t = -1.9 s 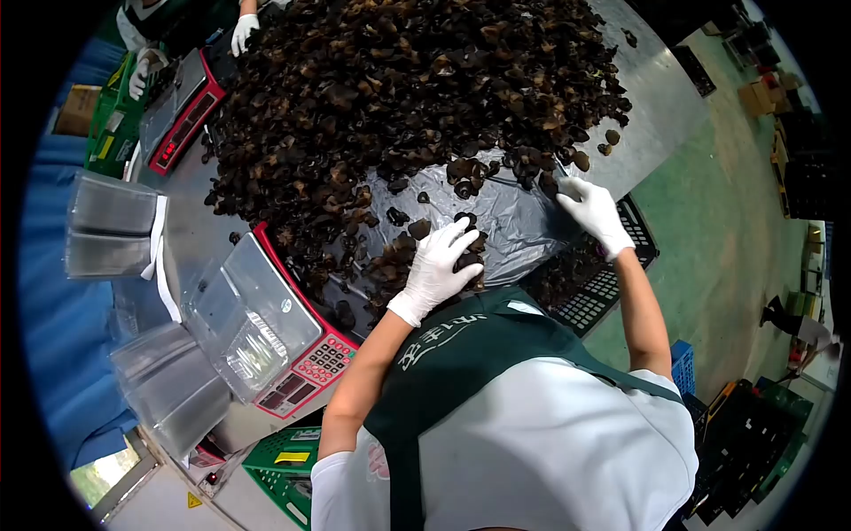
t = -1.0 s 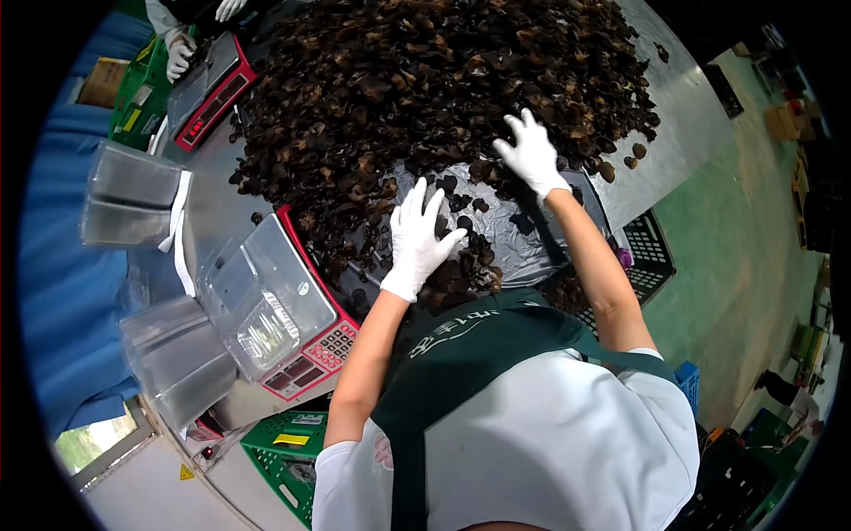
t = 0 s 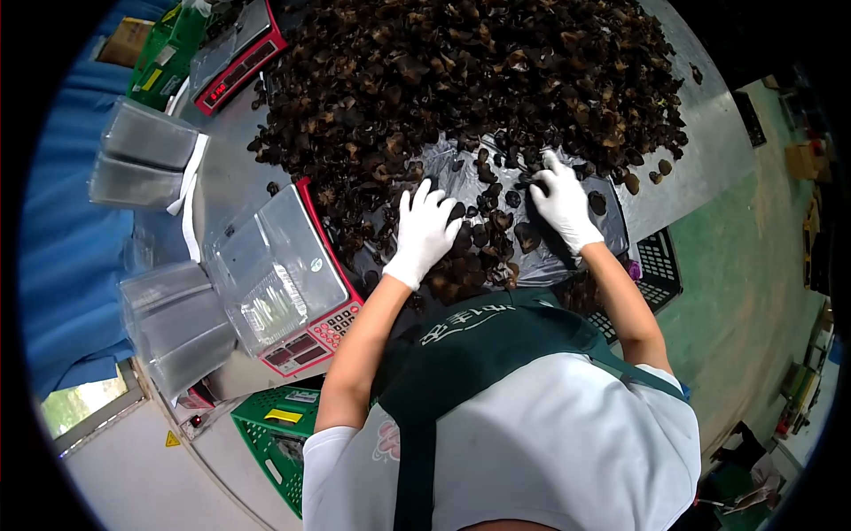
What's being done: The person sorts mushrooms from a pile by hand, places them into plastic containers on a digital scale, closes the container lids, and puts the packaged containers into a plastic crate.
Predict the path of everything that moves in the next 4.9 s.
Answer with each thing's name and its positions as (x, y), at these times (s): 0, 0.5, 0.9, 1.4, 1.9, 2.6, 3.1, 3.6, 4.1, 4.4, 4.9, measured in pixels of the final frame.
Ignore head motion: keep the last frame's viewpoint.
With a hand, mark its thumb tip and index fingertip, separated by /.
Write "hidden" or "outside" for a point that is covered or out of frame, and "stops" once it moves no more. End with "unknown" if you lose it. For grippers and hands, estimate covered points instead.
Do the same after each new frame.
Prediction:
handful of dark mushrooms: (469, 259) (469, 259) (469, 259) (469, 259) (469, 259) (469, 259) (459, 259) (463, 244) (459, 237) (438, 225) (341, 239)
left hand: (456, 223)/(452, 199) (435, 262)/(429, 235) (430, 264)/(422, 238) (424, 260)/(416, 237) (424, 260)/(416, 238) (437, 296)/(395, 244) (453, 298)/(422, 236) (456, 263)/(428, 206) (468, 250)/(448, 204) (453, 240)/(420, 193) (361, 249)/(318, 205)
right hand: (533, 189)/(538, 181) (534, 209)/(536, 198) (530, 209)/(533, 205) (555, 197)/(551, 197) (519, 204)/(521, 188) (602, 246)/(614, 191) (504, 286)/(492, 218) (492, 266)/(494, 196) (470, 254)/(462, 196) (451, 241)/(437, 182) (362, 249)/(335, 183)

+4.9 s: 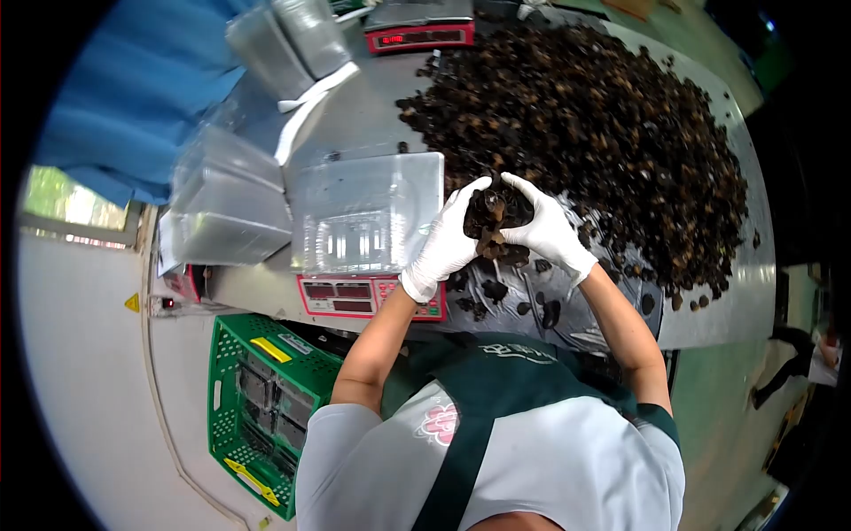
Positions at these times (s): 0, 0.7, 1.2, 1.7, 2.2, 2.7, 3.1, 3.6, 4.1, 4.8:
handful of dark mushrooms: (497, 218) (337, 215) (344, 222) (352, 227) (346, 234) (346, 234) (346, 234) (352, 234) (364, 235) (364, 235)
left hand: (499, 236)/(487, 182) (338, 234)/(321, 191) (331, 239)/(317, 196) (336, 249)/(325, 209) (288, 219)/(284, 203) (300, 213)/(295, 197) (314, 217)/(304, 199) (323, 215)/(306, 195) (363, 163)/(357, 153) (382, 157)/(371, 140)
right hand: (499, 237)/(505, 176) (336, 233)/(332, 182) (344, 239)/(340, 207) (352, 223)/(364, 205) (479, 207)/(483, 189) (653, 331)/(669, 332) (435, 224)/(448, 192) (340, 263)/(336, 227) (392, 209)/(399, 185) (464, 201)/(452, 195)

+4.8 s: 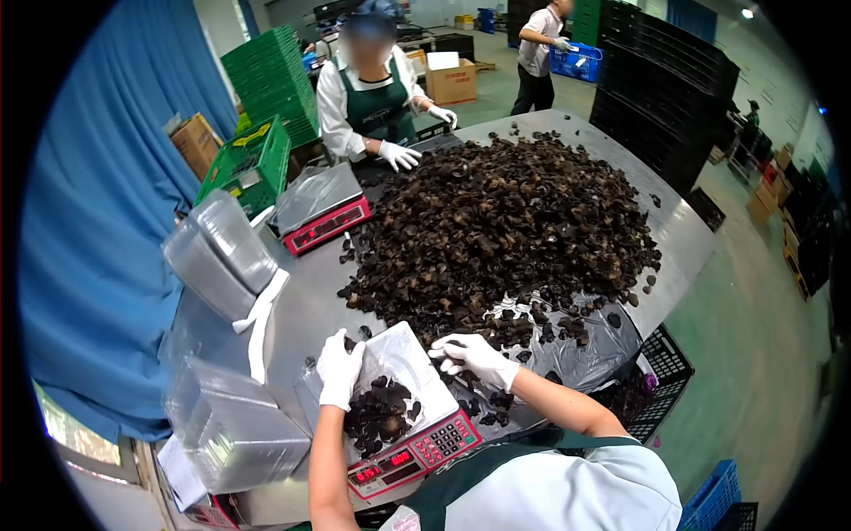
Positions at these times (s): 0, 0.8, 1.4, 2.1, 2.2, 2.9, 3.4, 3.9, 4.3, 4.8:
left hand: (361, 344)/(344, 334) (371, 407)/(370, 393) (359, 409)/(352, 396) (342, 412)/(330, 389) (341, 413)/(331, 390) (323, 408)/(318, 395) (302, 407)/(300, 397) (296, 395)/(299, 389) (297, 383)/(303, 377) (281, 383)/(305, 370)
right hand: (446, 346)/(433, 346) (547, 358)/(564, 336) (507, 421)/(499, 406) (359, 413)/(348, 394) (357, 430)/(344, 405) (510, 336)/(509, 322) (605, 324)/(611, 312) (555, 323)/(555, 310) (437, 358)/(431, 342) (472, 364)/(471, 341)

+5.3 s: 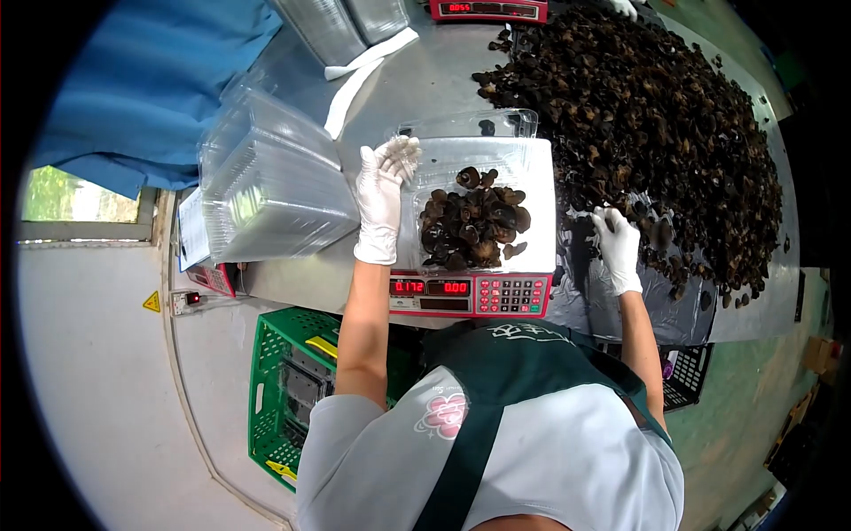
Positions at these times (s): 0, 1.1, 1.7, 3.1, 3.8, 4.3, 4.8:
clear plastic clamshell container: (472, 200) (464, 199) (460, 204) (460, 204) (467, 204) (471, 210) (477, 226)
left hand: (358, 149)/(401, 142) (369, 154)/(400, 139) (407, 177)/(407, 166) (456, 207)/(448, 179) (399, 148)/(399, 142) (353, 160)/(386, 146) (427, 268)/(424, 253)
right hand: (591, 217)/(600, 210) (495, 182)/(483, 169) (663, 313)/(665, 301) (481, 196)/(475, 183) (684, 315)/(686, 312) (614, 260)/(614, 245) (531, 260)/(536, 254)

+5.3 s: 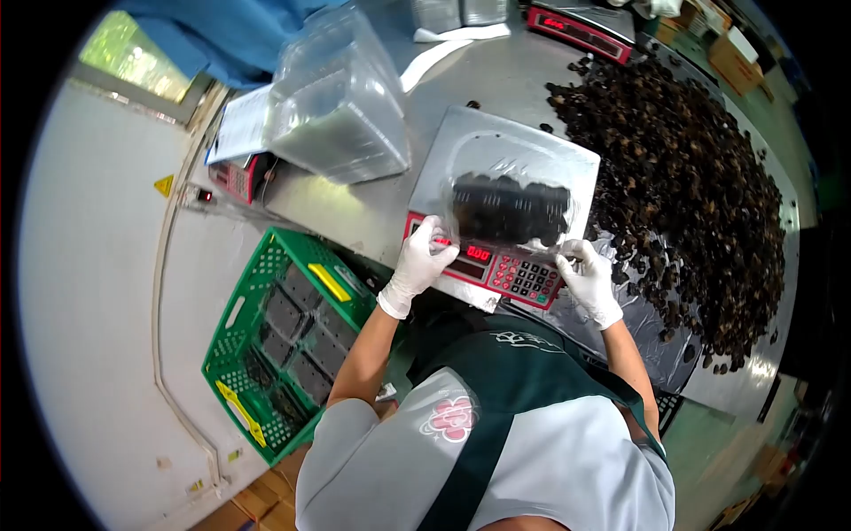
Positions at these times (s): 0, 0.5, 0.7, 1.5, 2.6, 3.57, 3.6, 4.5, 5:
clear plastic clamshell container: (509, 212) (394, 316) (367, 323) (300, 314) (249, 351) (235, 412) (235, 412) hidden hidden
handful of dark mushrooms: (509, 211) (400, 314) (373, 320) (302, 314) (250, 350) (235, 412) (235, 412) hidden hidden
left hand: (451, 245)/(445, 224) (363, 297)/(341, 283) (347, 316)/(325, 300) (310, 344)/(295, 334) (258, 332)/(245, 347) (370, 401)/(368, 379) (376, 401)/(374, 379) (502, 211)/(508, 172) (301, 128)/(301, 117)
right hand: (558, 256)/(563, 252) (467, 269)/(463, 270) (436, 287)/(435, 283) (374, 312)/(375, 304) (367, 329)/(372, 331) (372, 348)/(377, 345) (374, 344)/(379, 342) (616, 393)/(618, 393) (636, 385)/(636, 388)

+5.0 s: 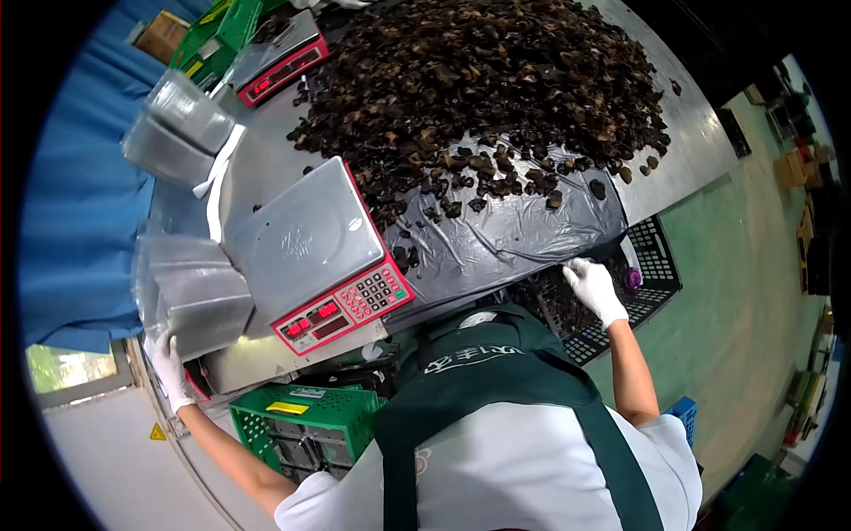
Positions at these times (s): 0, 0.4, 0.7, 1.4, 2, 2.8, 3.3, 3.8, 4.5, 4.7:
clear plastic clamshell container: (153, 292) (126, 278) (288, 241) (309, 225) (316, 233) stops
small bunch of dark mushrooms: hidden hidden hidden (457, 188) (458, 189) (465, 195) (471, 196) (466, 220) (496, 211) (509, 210)
left hand: (172, 338)/(168, 331) (151, 330)/(142, 330) (310, 279)/(300, 279) (365, 221)/(327, 208) (460, 203)/(432, 173) (440, 179)/(413, 159) (486, 221)/(471, 192) (463, 247)/(442, 213) (494, 247)/(487, 181) (516, 238)/(508, 183)
right hand: (564, 269)/(569, 269) (563, 204)/(574, 192) (524, 193)/(550, 166) (540, 136)/(554, 116) (478, 177)/(476, 153) (629, 209)/(625, 206) (468, 158)/(470, 136) (489, 224)/(480, 207) (502, 229)/(504, 192) (509, 222)/(512, 190)

